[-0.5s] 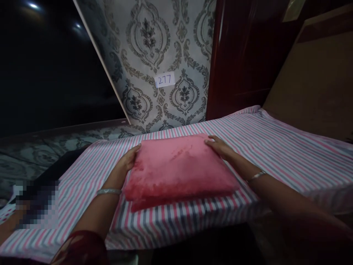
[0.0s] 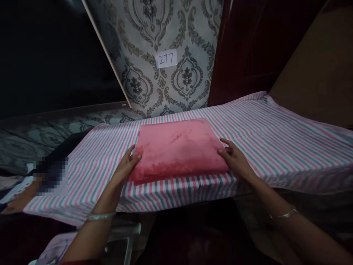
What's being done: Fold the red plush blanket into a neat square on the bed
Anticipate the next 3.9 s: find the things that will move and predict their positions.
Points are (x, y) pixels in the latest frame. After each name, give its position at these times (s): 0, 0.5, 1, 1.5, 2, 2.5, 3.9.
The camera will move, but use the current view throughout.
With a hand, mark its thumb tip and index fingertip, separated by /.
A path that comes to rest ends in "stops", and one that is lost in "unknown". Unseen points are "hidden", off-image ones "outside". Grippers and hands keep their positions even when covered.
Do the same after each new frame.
left hand: (143, 154)/(136, 146) (147, 176)/(139, 160) (139, 177)/(135, 179) (136, 178)/(137, 179) (138, 179)/(134, 180) (138, 177)/(139, 172) (132, 178)/(134, 170)
right hand: (218, 150)/(219, 140) (224, 167)/(222, 155) (222, 168)/(225, 168) (223, 171)/(223, 166) (223, 169)/(227, 170) (221, 168)/(225, 173) (237, 156)/(229, 153)

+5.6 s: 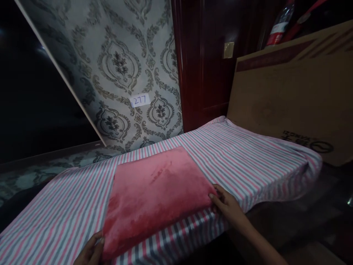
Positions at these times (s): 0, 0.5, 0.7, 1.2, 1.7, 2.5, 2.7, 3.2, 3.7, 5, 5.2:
right hand: (208, 193)/(205, 191) (208, 194)/(205, 190) (208, 194)/(205, 190) (209, 195)/(206, 191) (209, 198)/(208, 192) (206, 176)/(204, 167) (169, 166)/(169, 155) (162, 164)/(164, 158) (162, 163)/(163, 156) (164, 162)/(163, 156) (168, 164)/(169, 156)

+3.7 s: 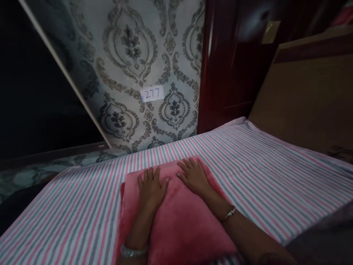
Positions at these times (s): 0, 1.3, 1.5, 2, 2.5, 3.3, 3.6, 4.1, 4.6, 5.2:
red plush blanket: (171, 210) (174, 206) (175, 211) (176, 205) (175, 209) (178, 211) (179, 214) (166, 214) (162, 221) (165, 215)
left hand: (166, 178)/(158, 168) (162, 178)/(156, 170) (160, 183)/(152, 172) (155, 207)/(145, 191) (151, 207)/(143, 192) (134, 230)/(135, 217) (138, 235)/(136, 212) (99, 230)/(87, 203) (106, 257)/(93, 236) (146, 197)/(135, 185)
right hand: (178, 173)/(178, 163) (180, 172)/(178, 164) (186, 176)/(186, 164) (197, 191)/(197, 174) (199, 188)/(201, 172) (213, 189)/(212, 180) (214, 194)/(211, 193) (207, 191)/(199, 177) (195, 200)/(192, 186) (159, 189)/(160, 175)

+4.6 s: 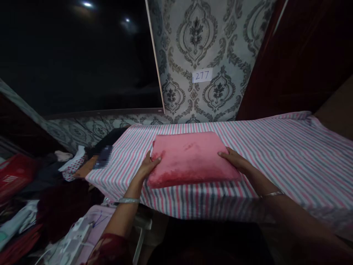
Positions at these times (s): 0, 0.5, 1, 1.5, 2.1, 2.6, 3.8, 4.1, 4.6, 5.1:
left hand: (161, 156)/(154, 149) (182, 144)/(175, 136) (180, 144)/(173, 137) unknown
right hand: (217, 152)/(216, 147) (191, 142)/(193, 135) stops

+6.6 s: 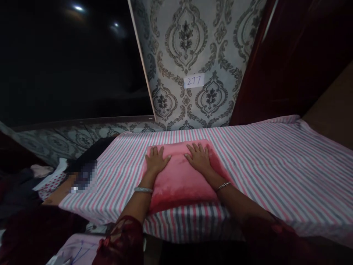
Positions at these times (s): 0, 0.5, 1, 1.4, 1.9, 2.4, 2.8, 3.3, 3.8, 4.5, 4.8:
red plush blanket: (182, 173) (184, 174) (191, 175) (190, 176) (185, 174) (186, 175) (186, 174) (184, 175) (184, 172) stops
left hand: (169, 156)/(162, 148) (171, 156)/(163, 148) (176, 166)/(168, 154) (184, 192)/(176, 172) (159, 198)/(156, 182) (160, 209)/(156, 186) (149, 207)/(156, 190) (150, 209)/(155, 194) (158, 202)/(162, 187) (158, 203)/(163, 188) (166, 203)/(166, 185)
right hand: (186, 155)/(188, 146) (199, 153)/(200, 146) (199, 163)/(199, 153) (196, 186)/(191, 172) (220, 191)/(210, 177) (223, 202)/(221, 179) (237, 196)/(218, 178) (241, 197)/(226, 176) (242, 189)/(232, 179) (239, 198)/(230, 181) (241, 196)/(234, 179)

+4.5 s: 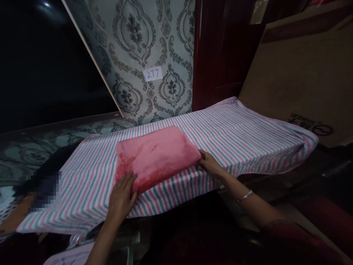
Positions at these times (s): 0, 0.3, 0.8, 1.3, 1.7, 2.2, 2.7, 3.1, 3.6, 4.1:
red plush blanket: (154, 157) (154, 156) (155, 156) (154, 157) (154, 157) (153, 153) (152, 158) (153, 156) (151, 150) (163, 156)
left hand: (135, 188)/(137, 175) (142, 185)/(139, 171) (170, 134)/(168, 132) (174, 126)/(168, 129) (172, 125)/(168, 127) (190, 146)/(184, 134) (189, 164)/(186, 149) (134, 189)/(141, 173) (115, 181)/(118, 168) (111, 124)/(109, 123)
right hand: (197, 163)/(191, 153) (197, 161)/(194, 151) (198, 164)/(190, 155) (196, 163)/(187, 154) (195, 163)/(190, 152) (195, 161)/(189, 155) (196, 164)/(192, 148) (196, 164)/(185, 154) (190, 138)/(184, 136) (191, 104)/(189, 101)

